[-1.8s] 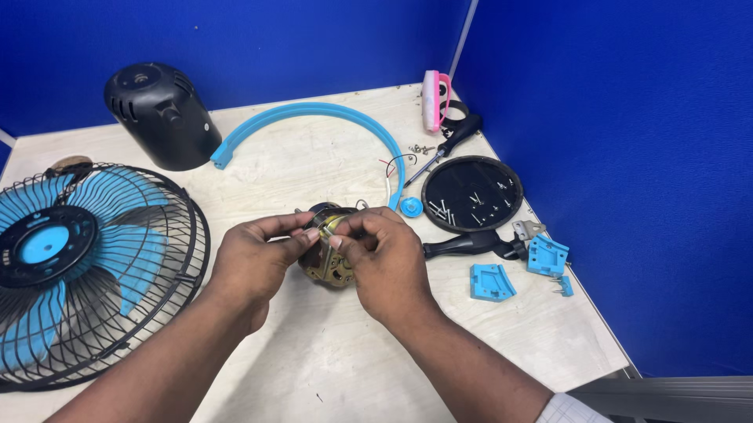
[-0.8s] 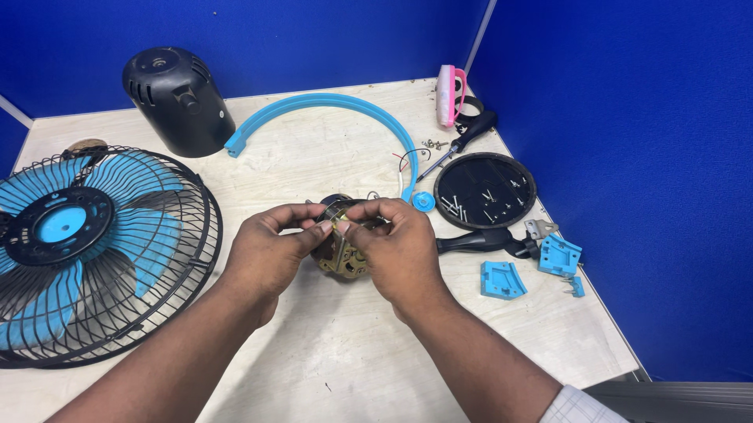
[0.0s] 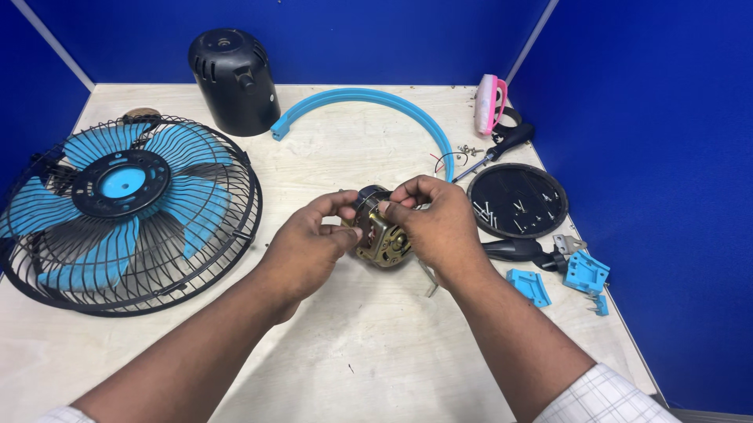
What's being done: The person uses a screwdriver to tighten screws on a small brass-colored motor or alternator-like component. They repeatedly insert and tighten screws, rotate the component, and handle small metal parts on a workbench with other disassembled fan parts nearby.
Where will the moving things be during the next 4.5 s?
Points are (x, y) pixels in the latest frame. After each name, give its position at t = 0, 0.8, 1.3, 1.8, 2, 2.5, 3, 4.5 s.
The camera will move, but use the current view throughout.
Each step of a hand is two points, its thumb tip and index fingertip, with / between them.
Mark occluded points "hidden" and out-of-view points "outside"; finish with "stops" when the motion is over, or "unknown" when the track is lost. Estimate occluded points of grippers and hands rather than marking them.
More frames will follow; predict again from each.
brass-colored fan motor: (380, 228) (377, 221) (378, 229) (367, 248) (370, 250) (370, 247) (369, 246) (364, 244)
small metal nut: hidden (295, 255) (317, 240) (341, 217) (338, 223) (334, 237) (335, 232) (332, 226)
left hand: (359, 234)/(357, 209) (293, 272)/(283, 258) (315, 246)/(311, 245) (339, 219)/(344, 216) (336, 226)/(337, 222) (328, 242)/(332, 236) (330, 235)/(331, 230) (326, 231)/(328, 222)
right hand: (379, 209)/(388, 205) (396, 203)/(401, 191) (410, 225)/(418, 209) (414, 270)/(421, 251) (399, 277)/(407, 247) (367, 278)/(388, 237) (365, 269)/(369, 216) (352, 264)/(368, 211)

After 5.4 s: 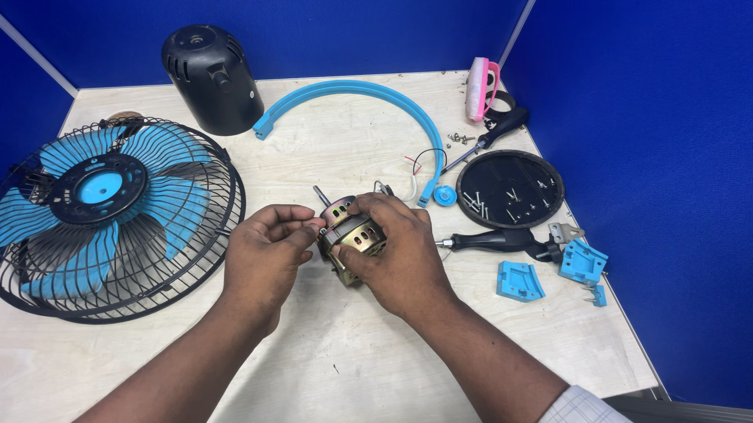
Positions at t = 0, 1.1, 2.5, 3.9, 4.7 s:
brass-colored fan motor: (352, 237) (356, 238) (353, 235) (361, 231) (366, 229)
left hand: (314, 229)/(313, 219) (318, 227)/(325, 235) (309, 236)/(324, 224) (329, 214)/(330, 217) (342, 237)/(335, 212)
right hand: (338, 258)/(356, 204) (344, 259)/(359, 204) (343, 257)/(359, 208) (348, 244)/(363, 207) (350, 243)/(368, 204)

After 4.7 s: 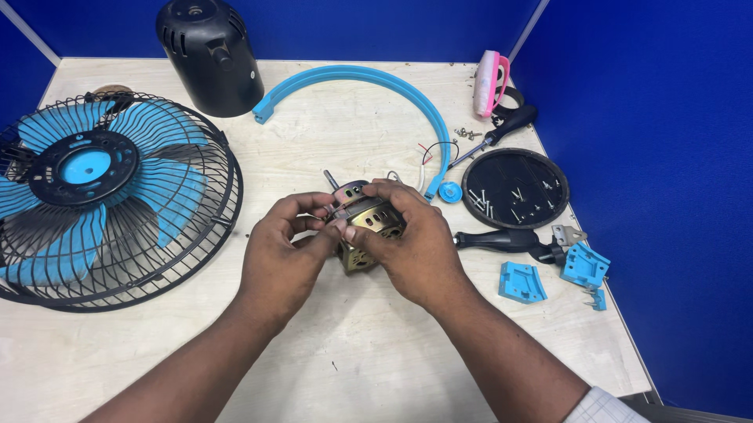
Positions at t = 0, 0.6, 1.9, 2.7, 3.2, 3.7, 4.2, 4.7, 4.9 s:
brass-colored fan motor: (366, 223) (369, 225) (367, 203) (373, 201) stops
large black-handled screwdriver: (482, 240) (469, 243) (463, 263) (422, 301) (413, 303) (417, 299) (417, 295) (417, 289) (414, 282)
left hand: (340, 230)/(334, 205) (345, 236)/(339, 220) (346, 211)/(336, 196) (345, 213)/(340, 195) (344, 209)/(340, 191) stops
right hand: (349, 236)/(368, 197) (456, 261)/(459, 238) (464, 281)/(467, 255) (412, 325)/(422, 295) (422, 314)/(410, 297) (436, 322)/(425, 299) (446, 318)/(428, 302) (438, 313)/(434, 312) (432, 340)/(448, 310)

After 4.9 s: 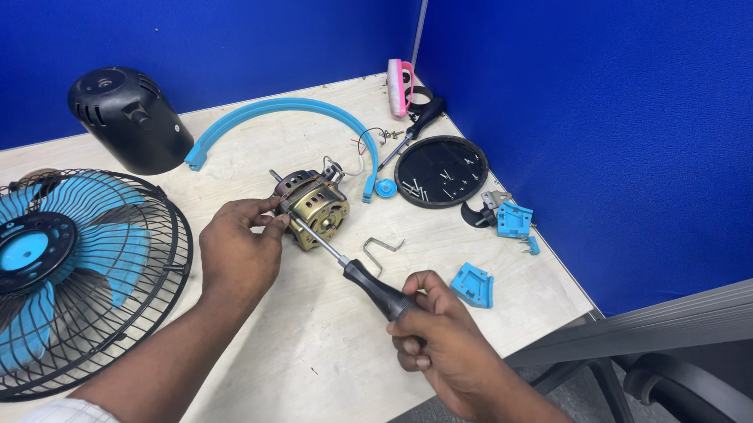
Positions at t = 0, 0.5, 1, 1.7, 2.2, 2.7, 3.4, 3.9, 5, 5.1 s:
brass-colored fan motor: (311, 208) (314, 210) (311, 212) (314, 194) (299, 157) (304, 151) (301, 150) (304, 152) stops
large black-handled screwdriver: (358, 273) (367, 273) (366, 271) (366, 247) (353, 198) (357, 195) (349, 198) (347, 190) (361, 206) (363, 206)
left hand: (283, 220)/(278, 206) (286, 225)/(283, 211) (288, 223)/(285, 208) (287, 205)/(285, 191) (270, 171)/(266, 161) (281, 164)/(276, 150) (276, 163)/(276, 150) (279, 164)/(277, 153) (288, 166)/(280, 154) (288, 166)/(278, 154)
right hand: (391, 323)/(402, 293) (419, 286)/(417, 306) (406, 291)/(419, 283) (402, 284)/(412, 262) (397, 209)/(399, 211) (390, 220)/(400, 216) (390, 208)/(397, 219) (369, 215)/(389, 200) (387, 243)/(398, 233) (401, 224)/(394, 239)

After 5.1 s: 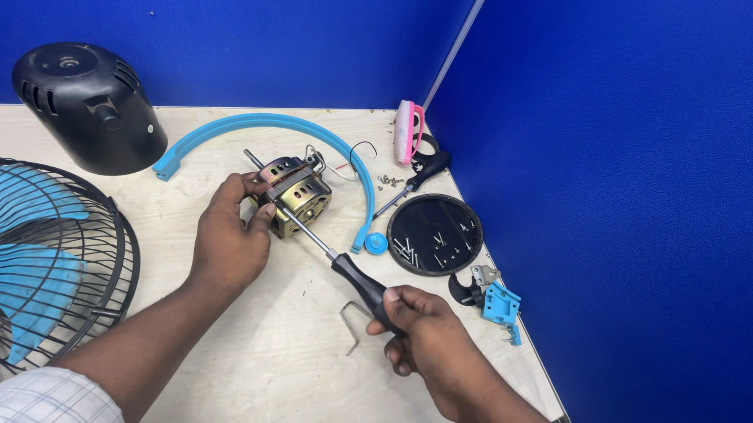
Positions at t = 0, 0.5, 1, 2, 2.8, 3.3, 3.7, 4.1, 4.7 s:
left hand: (270, 207)/(262, 192) (272, 207)/(263, 189) (270, 207)/(260, 191) (273, 207)/(267, 193) (271, 204)/(266, 177) (272, 204)/(271, 189) (271, 206)/(271, 190) (270, 208)/(269, 192) (271, 214)/(266, 193)
right hand: (384, 299)/(373, 310) (409, 286)/(394, 313) (383, 309)/(390, 292) (355, 291)/(356, 278) (358, 292)/(374, 264) (351, 285)/(358, 248) (345, 291)/(353, 273) (344, 285)/(338, 280) (353, 292)/(360, 264)

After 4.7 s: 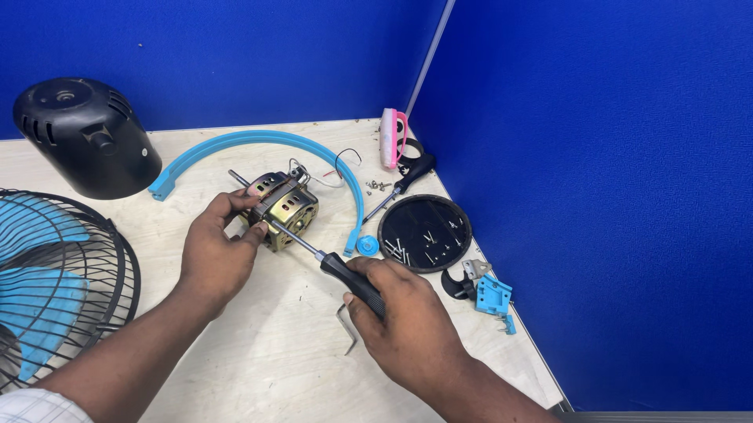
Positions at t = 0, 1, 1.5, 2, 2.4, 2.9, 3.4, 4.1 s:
large black-handled screwdriver: (335, 266) (330, 271) (331, 281) (413, 277) (433, 284) (389, 313) stops
left hand: (264, 227)/(258, 208) (262, 225)/(258, 206) (280, 251)/(246, 206) (281, 243)/(238, 193) (300, 280)/(282, 251) (360, 292)/(363, 275) (383, 286)/(391, 265) (356, 275)/(366, 250)
right hand: (344, 294)/(351, 268) (333, 296)/(339, 271) (331, 312)/(341, 290) (420, 297)/(409, 305) (423, 320)/(436, 303) (396, 334)/(408, 326) (407, 276)/(404, 272) (407, 258)/(399, 252)

